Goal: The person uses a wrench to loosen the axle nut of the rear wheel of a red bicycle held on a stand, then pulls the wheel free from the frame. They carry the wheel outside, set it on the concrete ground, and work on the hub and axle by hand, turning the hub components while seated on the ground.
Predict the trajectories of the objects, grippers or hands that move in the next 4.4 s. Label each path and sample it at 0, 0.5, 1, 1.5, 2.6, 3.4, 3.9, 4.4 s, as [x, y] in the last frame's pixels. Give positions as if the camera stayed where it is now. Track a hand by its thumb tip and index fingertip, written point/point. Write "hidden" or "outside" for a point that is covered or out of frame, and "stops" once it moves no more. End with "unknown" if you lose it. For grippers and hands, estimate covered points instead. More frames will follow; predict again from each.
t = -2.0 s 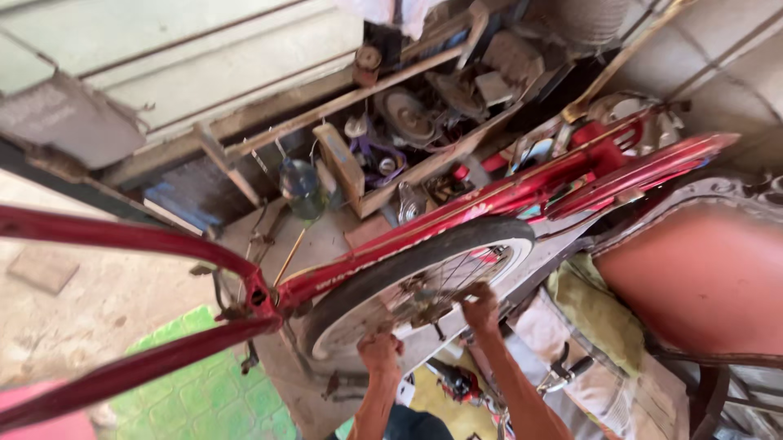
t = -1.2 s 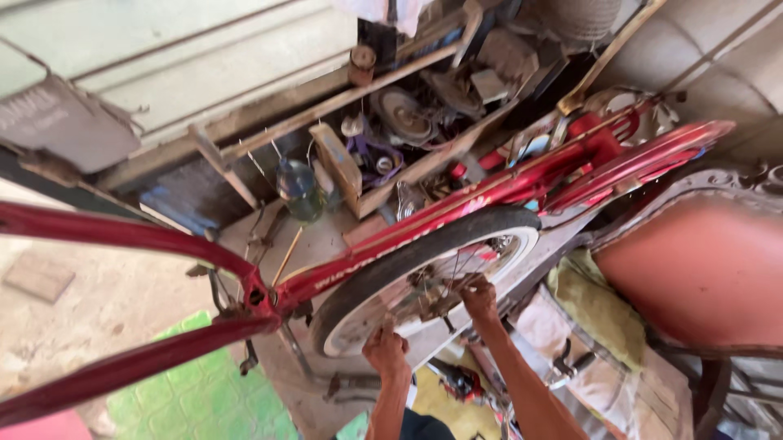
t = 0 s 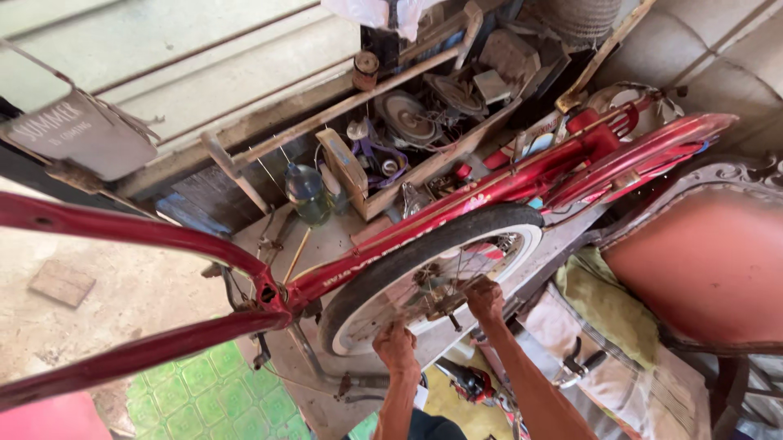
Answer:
thin flat dark tool: [462, 286] [450, 286] [458, 284] [463, 281] [456, 279] [450, 282] [443, 280] [444, 296]
left hand: [398, 297]/[401, 313] [390, 297]/[397, 310] [398, 297]/[402, 308] [399, 291]/[402, 304] [398, 288]/[394, 305] [390, 296]/[396, 298] [380, 298]/[381, 305] [385, 316]/[384, 318]
right hand: [445, 269]/[450, 269] [434, 271]/[434, 265] [441, 272]/[438, 265] [447, 265]/[449, 260] [442, 263]/[450, 265] [439, 264]/[443, 264] [430, 269]/[432, 270] [438, 282]/[440, 284]

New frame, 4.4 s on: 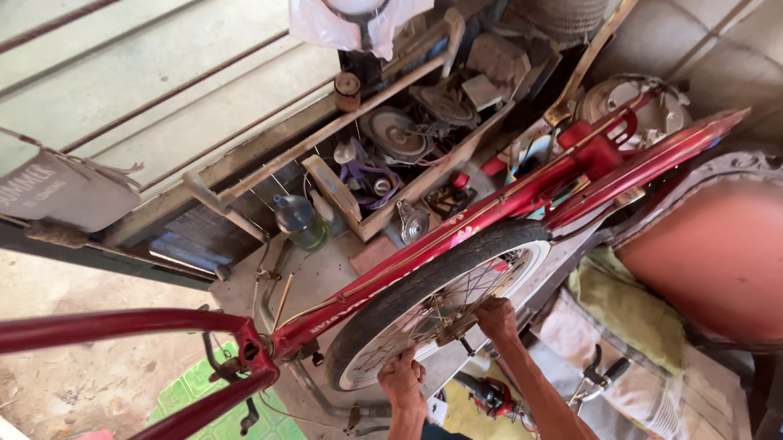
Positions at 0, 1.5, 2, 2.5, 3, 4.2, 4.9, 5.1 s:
thin flat dark tool: [472, 309] [446, 286] [444, 289] [442, 291] [439, 297] [439, 295] [440, 291] [431, 293]
left hand: [413, 335]/[413, 338] [376, 303]/[378, 318] [378, 302]/[388, 328] [386, 313]/[386, 326] [372, 317]/[375, 329] [371, 315]/[372, 329] [376, 319]/[379, 322] [377, 318]/[376, 323]
right hand: [465, 295]/[467, 297] [431, 275]/[431, 274] [438, 269]/[433, 266] [435, 278]/[434, 274] [429, 281]/[427, 277] [432, 284]/[428, 283] [438, 284]/[435, 282] [437, 286]/[435, 281]

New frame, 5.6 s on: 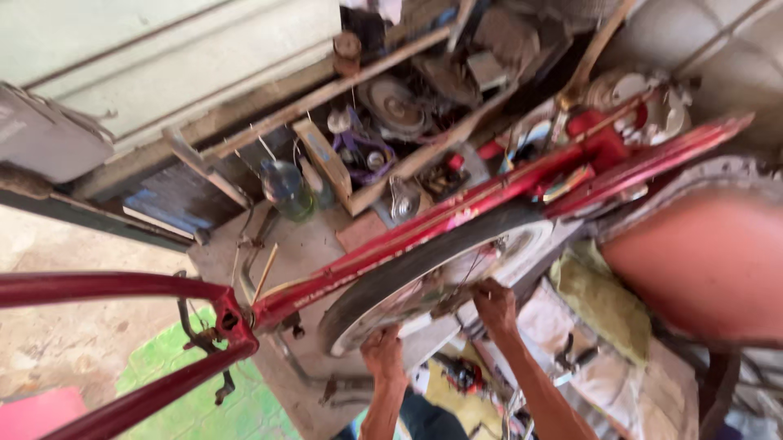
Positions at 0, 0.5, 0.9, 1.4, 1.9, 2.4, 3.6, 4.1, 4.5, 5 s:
thin flat dark tool: [466, 288] [457, 296] [455, 292] [451, 294] [453, 295] [446, 285] [443, 281] [443, 279] [442, 275] [433, 280]
left hand: [398, 315]/[400, 321] [386, 308]/[384, 315] [388, 299]/[390, 308] [383, 306]/[376, 330] [384, 309]/[383, 316] [382, 310]/[383, 317] [378, 304]/[382, 304] [379, 291]/[379, 295] [359, 295]/[362, 304] [345, 327]/[349, 332]
right hand: [465, 282]/[461, 275] [449, 281]/[446, 277] [451, 280]/[449, 282] [440, 278]/[435, 273] [444, 284]/[441, 275] [447, 277]/[441, 273] [443, 270]/[436, 267] [437, 262]/[431, 260] [442, 259]/[438, 258] [442, 274]/[435, 262]

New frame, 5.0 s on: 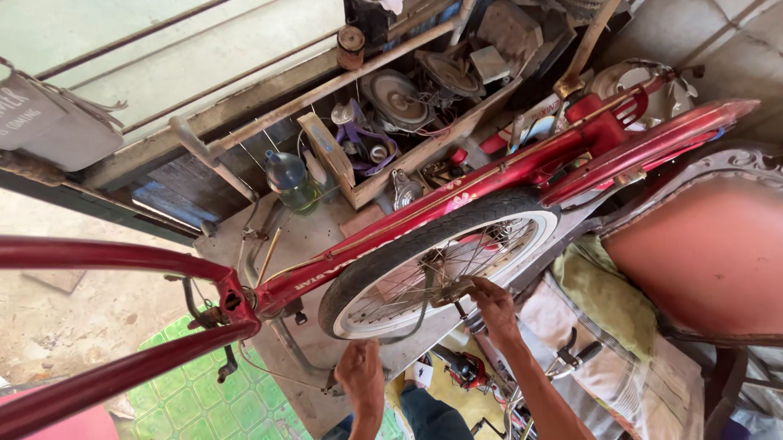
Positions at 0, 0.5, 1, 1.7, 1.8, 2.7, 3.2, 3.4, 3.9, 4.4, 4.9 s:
bicycle wheel with black tire and silver rim: [438, 265] [442, 261] [441, 301] [429, 327] [425, 323] [431, 310] [391, 339] [414, 362] [413, 403] hidden hidden
thin flat dark tool: [458, 287] hidden hidden hidden hidden [365, 342] [480, 335] [505, 344] [494, 328] hidden hidden
left hand: [369, 334]/[373, 339] [379, 321]/[373, 321] [345, 342]/[334, 343] [318, 376]/[312, 371] [316, 372]/[310, 367] [348, 335]/[341, 331] [402, 313]/[389, 306] [422, 311]/[393, 313] [430, 318]/[423, 292] outside/[319, 395] outside
right hand: [467, 282]/[459, 269] [460, 258]/[449, 262] [428, 298]/[433, 282] [420, 328]/[420, 339] [413, 325]/[419, 341] [355, 349]/[363, 321] [475, 347]/[475, 334] [506, 350]/[507, 346] [497, 328]/[499, 322] [448, 385]/[441, 362] [254, 420]/[254, 408]

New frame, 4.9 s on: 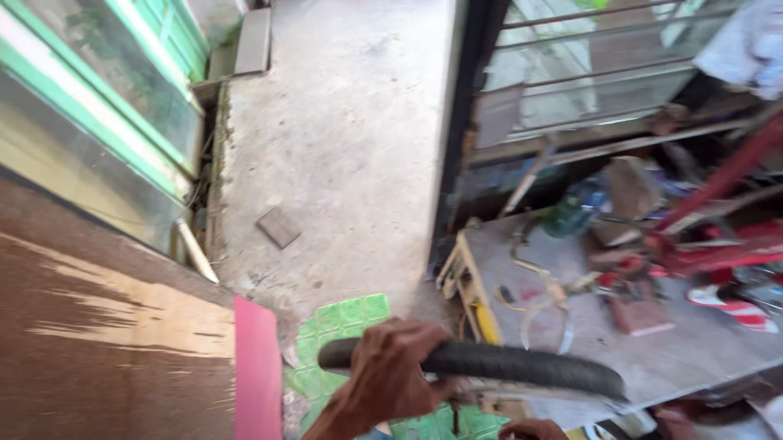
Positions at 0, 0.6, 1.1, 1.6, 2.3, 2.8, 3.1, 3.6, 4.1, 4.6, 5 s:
bicycle wheel with black tire and silver rim: [475, 373] [325, 232] [321, 185] [338, 166] [351, 175] [353, 161] [351, 149] [348, 140] [340, 140] [350, 168] [345, 174]
thin flat dark tool: hidden [395, 310] [379, 260] [381, 233] [382, 237] [381, 209] [384, 200] [379, 192] [385, 221] [401, 228] [396, 225]
left hand: [455, 380]/[446, 346] [327, 233]/[318, 221] [321, 188]/[314, 178] [337, 167]/[333, 157] [350, 178]/[350, 170] [352, 160]/[351, 154] [351, 146]/[352, 140] [345, 136]/[343, 129] [327, 128]/[332, 118] [334, 131]/[340, 126] [330, 136]/[334, 132]
right hand: [484, 421]/[480, 410] [394, 307]/[395, 303] [379, 254]/[382, 254] [380, 228]/[384, 229] [382, 233]/[388, 235] [383, 204]/[389, 206] [385, 195]/[391, 198] [380, 187]/[386, 189] [381, 214]/[394, 215] [404, 215]/[419, 211] [404, 213]/[414, 210]

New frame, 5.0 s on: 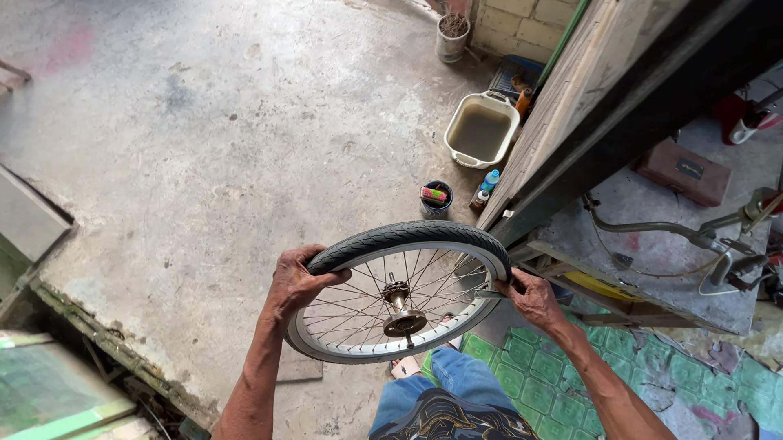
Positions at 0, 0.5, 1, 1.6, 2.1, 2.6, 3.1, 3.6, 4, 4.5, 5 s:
bicycle wheel with black tire and silver rim: [398, 295] [384, 284] [383, 251] [394, 233] [400, 234] [406, 226] [394, 214] [398, 218] [389, 221] stops
thin flat dark tool: [491, 293] [481, 280] [482, 291] [430, 285] [421, 274] [428, 254] [434, 237] [459, 246] [439, 250] [422, 240] [424, 242]
left hand: [348, 274]/[339, 264] [363, 284]/[351, 268] [379, 251]/[368, 238] [392, 231]/[389, 216] [403, 233]/[402, 222] [409, 223]/[403, 215] [422, 221]/[422, 207] [387, 209]/[376, 196] [397, 214]/[381, 203] [414, 217]/[400, 203] [432, 226]/[422, 208]
right hand: [488, 277]/[486, 262] [473, 265]/[480, 252] [472, 274]/[474, 273] [430, 273]/[431, 271] [417, 261]/[422, 266] [428, 238]/[428, 243] [439, 224]/[448, 211] [464, 231]/[474, 221] [450, 236]/[449, 238] [422, 234]/[425, 234] [415, 229]/[420, 233]

